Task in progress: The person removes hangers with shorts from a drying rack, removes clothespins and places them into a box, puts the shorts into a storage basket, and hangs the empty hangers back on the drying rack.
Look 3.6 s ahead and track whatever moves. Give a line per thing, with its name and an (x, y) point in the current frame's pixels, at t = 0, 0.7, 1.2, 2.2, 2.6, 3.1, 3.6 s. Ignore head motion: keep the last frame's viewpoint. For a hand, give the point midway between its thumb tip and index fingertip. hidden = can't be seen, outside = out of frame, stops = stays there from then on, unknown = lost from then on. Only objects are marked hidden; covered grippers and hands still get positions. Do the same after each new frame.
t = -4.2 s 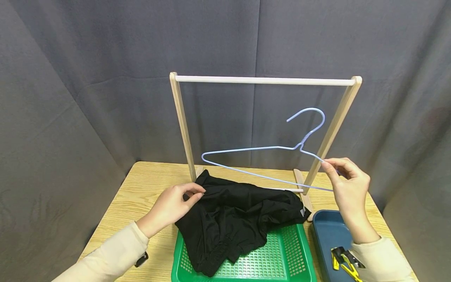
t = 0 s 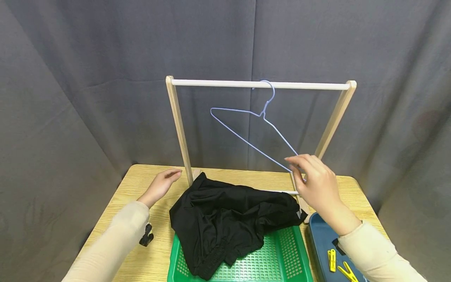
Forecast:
black shorts: (228, 219) (229, 220) (228, 219) (232, 215) (227, 222) (225, 232) (228, 231)

